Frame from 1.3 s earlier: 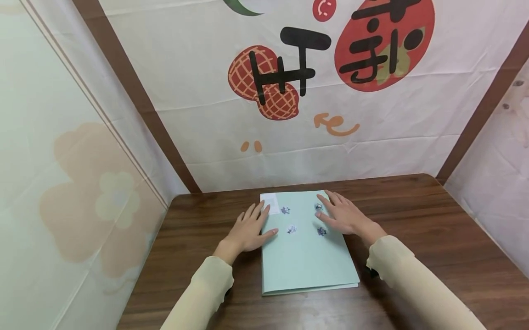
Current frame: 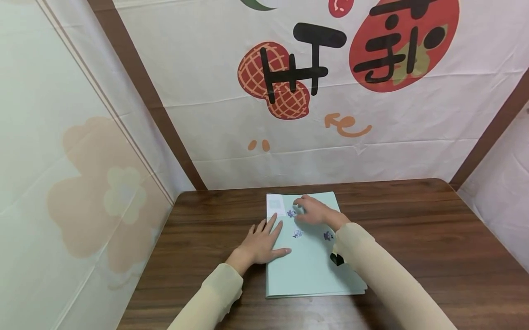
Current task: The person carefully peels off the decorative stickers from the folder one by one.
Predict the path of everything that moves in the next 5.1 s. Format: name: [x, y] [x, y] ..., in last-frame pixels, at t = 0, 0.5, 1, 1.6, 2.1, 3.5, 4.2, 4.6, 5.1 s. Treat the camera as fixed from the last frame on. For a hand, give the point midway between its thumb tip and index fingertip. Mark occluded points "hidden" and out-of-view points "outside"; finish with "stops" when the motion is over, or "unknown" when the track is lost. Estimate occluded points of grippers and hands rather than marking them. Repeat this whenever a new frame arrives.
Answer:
purple cartoon sticker: [292, 214] [291, 214] [291, 214] [290, 214] [290, 215] [292, 209] [328, 193] [359, 194] [370, 205]
right hand: [283, 210] [282, 211] [283, 211] [283, 210] [282, 213] [286, 207] [320, 194] [351, 194] [361, 205]

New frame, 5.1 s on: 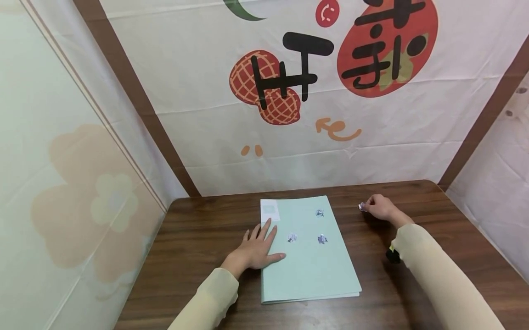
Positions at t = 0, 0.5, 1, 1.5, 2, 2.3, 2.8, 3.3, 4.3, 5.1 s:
right hand: [354, 206] [353, 205] [339, 198] [318, 203] [312, 210] stops

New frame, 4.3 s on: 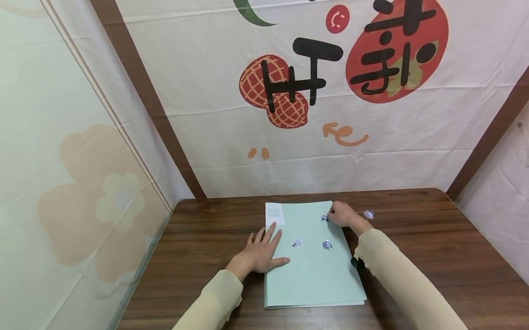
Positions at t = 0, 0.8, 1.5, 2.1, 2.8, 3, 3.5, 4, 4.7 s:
blue and white cartoon sticker: [325, 218] [325, 217] [325, 216] [331, 213] [362, 216] [366, 221] [371, 228] stops
right hand: [317, 214] [317, 212] [319, 211] [323, 211] [354, 212] [359, 216] [363, 225] [364, 223] [349, 217]

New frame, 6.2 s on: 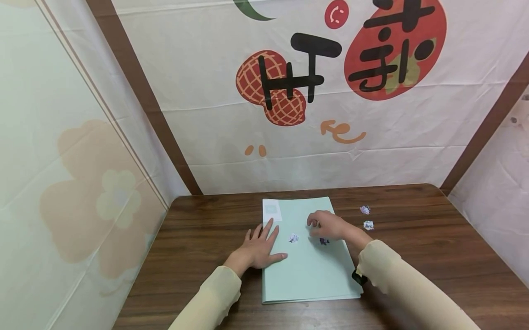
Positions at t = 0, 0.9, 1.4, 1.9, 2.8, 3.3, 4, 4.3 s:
right hand: [298, 228] [282, 236] stops

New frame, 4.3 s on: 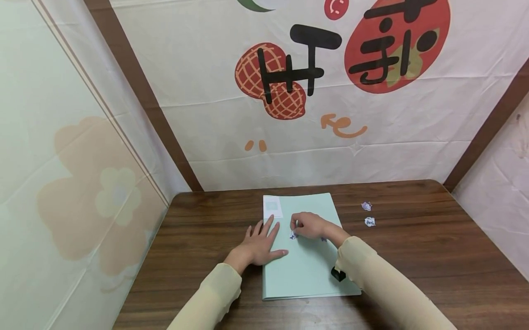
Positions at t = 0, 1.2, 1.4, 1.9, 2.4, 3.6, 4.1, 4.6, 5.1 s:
white and lilac cartoon sticker: [293, 235] [292, 230] [292, 231] [292, 232] [293, 231] [296, 223] [306, 220] [327, 218] [353, 223]
right hand: [283, 229] [282, 225] [283, 225] [283, 225] [283, 225] [289, 218] [298, 216] [320, 214] [345, 220]

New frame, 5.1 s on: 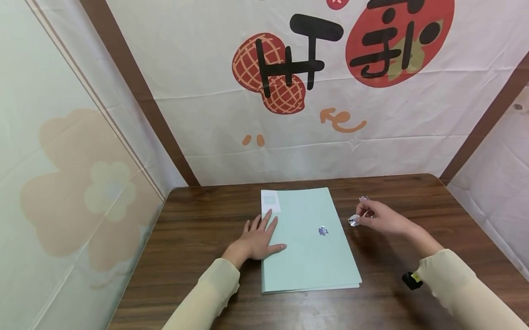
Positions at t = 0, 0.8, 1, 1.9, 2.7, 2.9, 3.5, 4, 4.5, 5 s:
white and lilac cartoon sticker: [354, 221] [372, 228] stops
right hand: [345, 217] [364, 225] [365, 226] [362, 226] [350, 214] [339, 213] [319, 219] [312, 224] stops

